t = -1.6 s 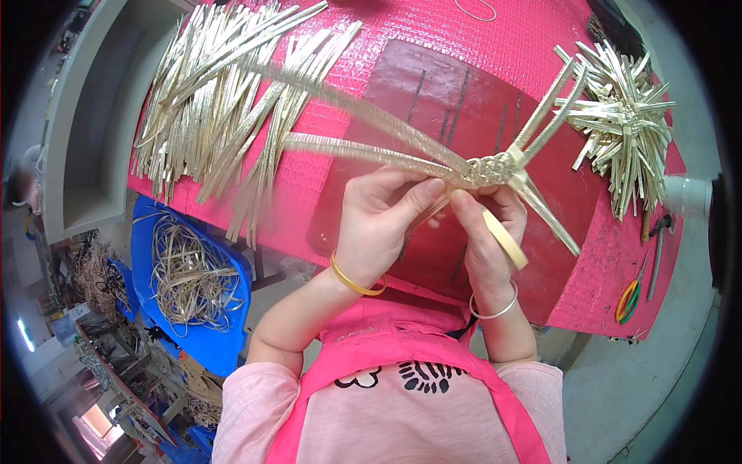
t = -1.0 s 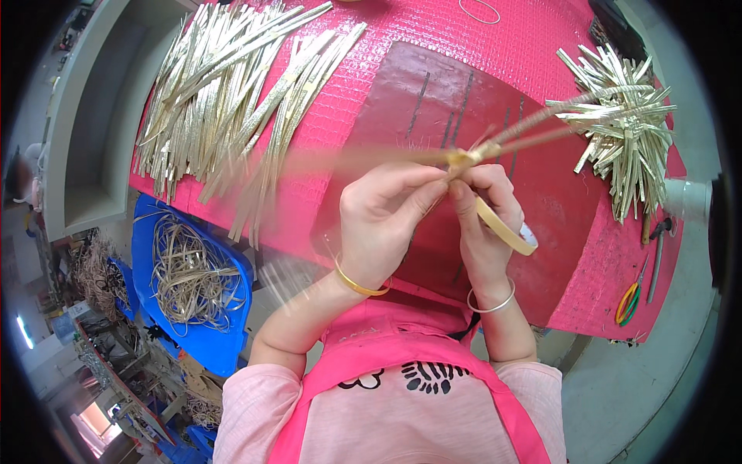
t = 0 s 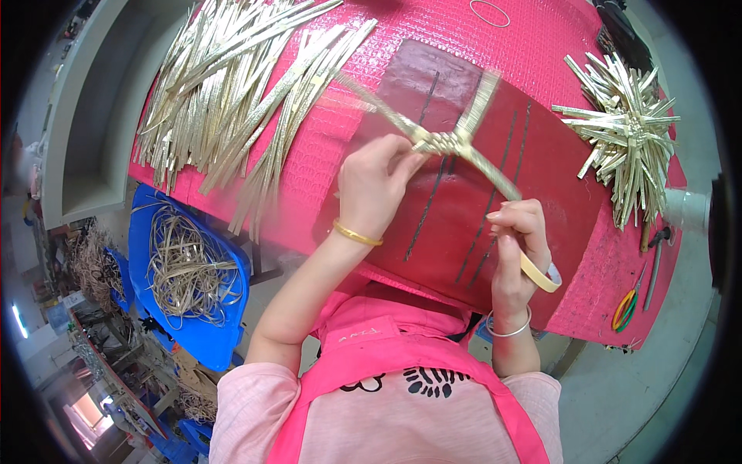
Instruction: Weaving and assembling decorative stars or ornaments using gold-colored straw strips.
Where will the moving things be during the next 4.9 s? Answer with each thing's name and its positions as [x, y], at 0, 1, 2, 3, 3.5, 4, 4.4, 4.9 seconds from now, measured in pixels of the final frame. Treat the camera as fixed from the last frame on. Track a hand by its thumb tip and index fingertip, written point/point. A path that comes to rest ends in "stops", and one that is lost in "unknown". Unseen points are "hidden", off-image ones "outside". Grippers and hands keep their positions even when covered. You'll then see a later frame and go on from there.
woven gold strip ornament: [442, 143] [466, 162] [466, 178] [461, 178] [464, 167] [449, 143] [579, 185] [635, 124]
roll of masking tape: [538, 270] [514, 188] [514, 228] [506, 239] [518, 228] [521, 215] [438, 148] [437, 114]
left hand: [419, 156]/[406, 144] [442, 178]/[433, 172] [444, 204]/[454, 200] [453, 201]/[461, 190] [446, 207]/[446, 181] [428, 186]/[432, 163] [546, 207]/[553, 185] [432, 153]/[441, 138]
right hand: [510, 228]/[499, 217] [464, 157]/[475, 165] [455, 195]/[458, 214] [462, 214]/[467, 210] [451, 200]/[463, 206] [482, 228]/[475, 211] [557, 201]/[540, 187] [657, 135]/[656, 125]

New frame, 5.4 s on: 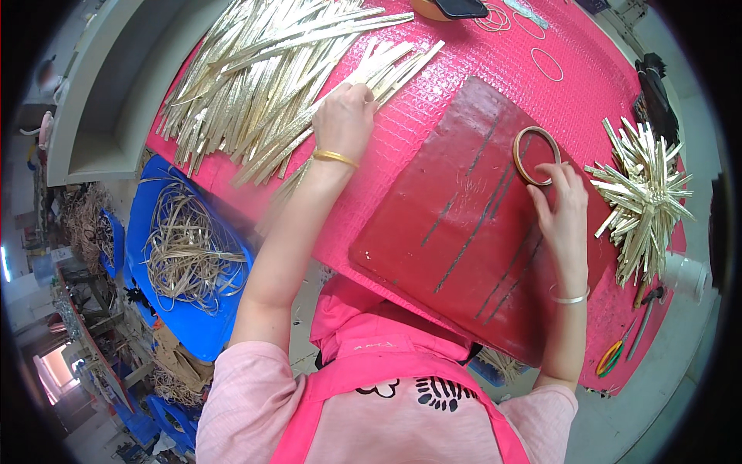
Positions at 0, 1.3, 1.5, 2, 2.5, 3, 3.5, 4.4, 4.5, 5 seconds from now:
roll of masking tape: [537, 155] [554, 168] stops
woven gold strip ornament: [345, 95] [510, 191] [509, 195] [521, 221] [515, 198] [509, 173] [529, 184] [507, 190] [506, 199] [523, 200]
left hand: [373, 104]/[367, 102] [512, 194]/[507, 183] [510, 192]/[503, 185] [506, 221]/[510, 211] [508, 210]/[506, 193] [497, 183]/[479, 178] [521, 176]/[511, 177] [488, 199]/[485, 192] [491, 217]/[491, 220] [501, 213]/[505, 206]
right hand: [537, 186]/[545, 168] [528, 204]/[522, 192] [534, 209]/[526, 198] [528, 226]/[524, 211] [528, 215]/[523, 195] [508, 188]/[518, 170] [541, 188]/[543, 180] [502, 204]/[501, 190] [506, 208]/[505, 196] [523, 218]/[516, 200]

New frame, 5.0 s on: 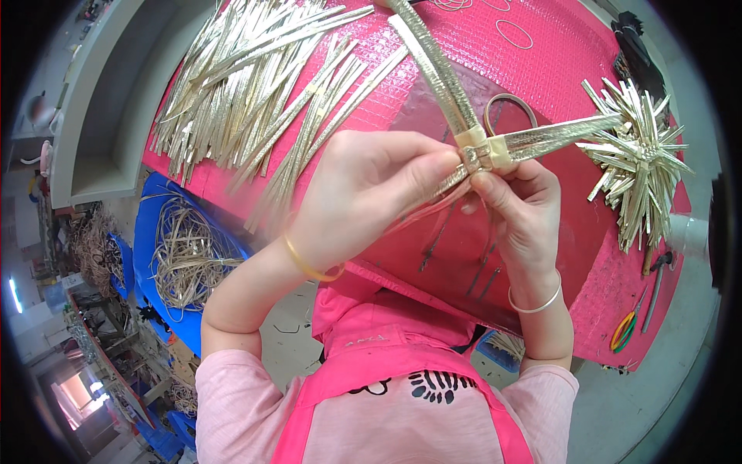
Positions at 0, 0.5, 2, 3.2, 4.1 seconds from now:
woven gold strip ornament: [478, 157] [476, 123] [461, 150] [463, 144] [470, 154]
left hand: [453, 172]/[459, 166] [467, 137]/[468, 146] [442, 172]/[441, 159] [463, 156]/[461, 158] [450, 178]/[448, 165]
right hand: [481, 175]/[472, 160] [481, 164]/[489, 147] [471, 179]/[465, 170] [479, 156]/[475, 146] [478, 180]/[470, 170]

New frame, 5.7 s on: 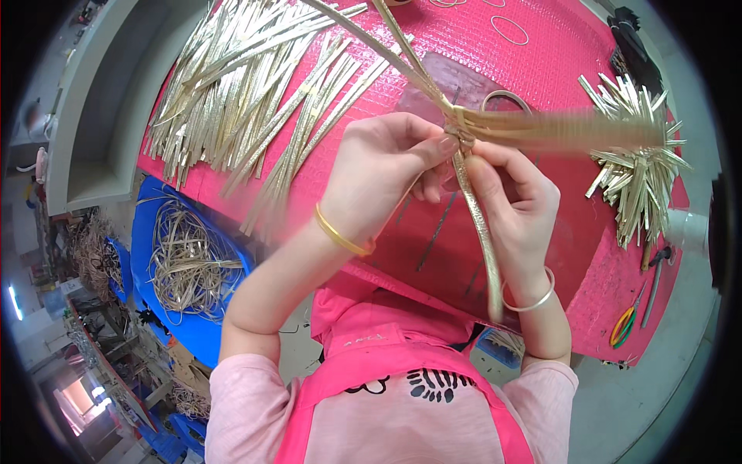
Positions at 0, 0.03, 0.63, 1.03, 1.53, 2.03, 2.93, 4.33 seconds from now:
roll of masking tape: [507, 116] [507, 116] [507, 116] [507, 116] [520, 140] [528, 185] [533, 219] [504, 219]
woven gold strip ornament: [459, 129] [462, 136] [465, 161] [450, 147] [446, 159] [480, 183] [466, 149] [503, 199]
left hand: [454, 143]/[451, 152] [457, 143]/[454, 150] [453, 178]/[449, 181] [444, 179]/[447, 184] [439, 188]/[445, 191] [469, 213]/[476, 215] [457, 183]/[471, 177] [452, 201]/[457, 199]
right hand: [469, 167]/[469, 152] [466, 170]/[465, 152] [470, 152]/[466, 146] [459, 164]/[458, 182] [551, 157]/[539, 122] [537, 189]/[538, 171] [476, 187]/[480, 191] [472, 202]/[467, 191]

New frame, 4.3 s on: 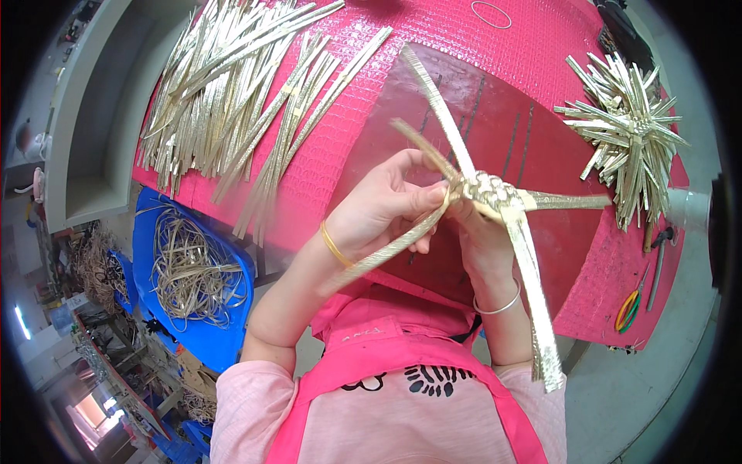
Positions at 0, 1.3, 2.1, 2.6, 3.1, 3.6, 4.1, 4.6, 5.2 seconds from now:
roll of masking tape: [489, 211] [515, 235] [503, 232] [493, 225] [507, 228] [490, 224] [497, 230] [495, 235] [492, 226]
woven gold strip ornament: [489, 190] [443, 174] [447, 166] [446, 169] [439, 157] [447, 166] [461, 168] [439, 165] [446, 170]
left hand: [435, 196]/[442, 193] [414, 192]/[415, 192] [420, 191]/[435, 195] [427, 201]/[437, 195] [407, 185]/[423, 179] [420, 200]/[429, 189] [415, 182]/[434, 187] [432, 204]/[433, 182] [428, 225]/[438, 203]
right hand: [457, 195]/[452, 184] [481, 207]/[466, 198] [463, 210]/[466, 182] [442, 194]/[457, 180] [466, 208]/[478, 197] [440, 194]/[455, 182] [450, 207]/[461, 189] [451, 205]/[450, 194] [434, 208]/[442, 199]

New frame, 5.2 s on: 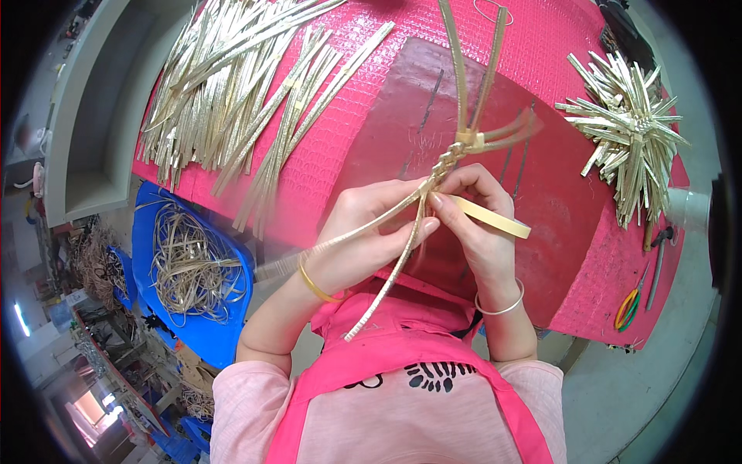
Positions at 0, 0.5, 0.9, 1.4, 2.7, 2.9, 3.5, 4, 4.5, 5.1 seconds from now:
woven gold strip ornament: [634, 125] [634, 125] [634, 125] [634, 125] [496, 188] [502, 198] [508, 184] [503, 185] [515, 177] [524, 181]
roll of masking tape: [493, 218] [495, 211] [504, 174] [508, 182] [449, 103] stops
woven gold strip ornament: [446, 162] [441, 157] [422, 137] [655, 118] [519, 182] [524, 189] [525, 177] [514, 172] [527, 165] [534, 165]
woven gold strip ornament: hidden hidden hidden hidden [645, 127] [637, 133] [530, 178] [521, 174] [532, 165] [538, 166]
woven gold strip ornament: hidden hidden hidden hidden hidden hidden [645, 124] [636, 119] [539, 165] [544, 166]
left hand: [428, 218]/[438, 196] [419, 178]/[426, 164] [418, 174]/[421, 159] [496, 224]/[518, 213] [539, 160]/[545, 168] [548, 170]/[553, 177] [539, 159]/[543, 147] [529, 155]/[531, 146] [530, 154]/[543, 148] [534, 155]/[544, 154]
right hand: [434, 201]/[443, 192] [452, 189]/[458, 186] [491, 197]/[484, 191] [653, 109]/[655, 120] [639, 124]/[647, 140] [630, 131]/[645, 144] [641, 128]/[655, 133] [630, 117]/[645, 125] [579, 120]/[584, 130] [624, 126]/[636, 128]

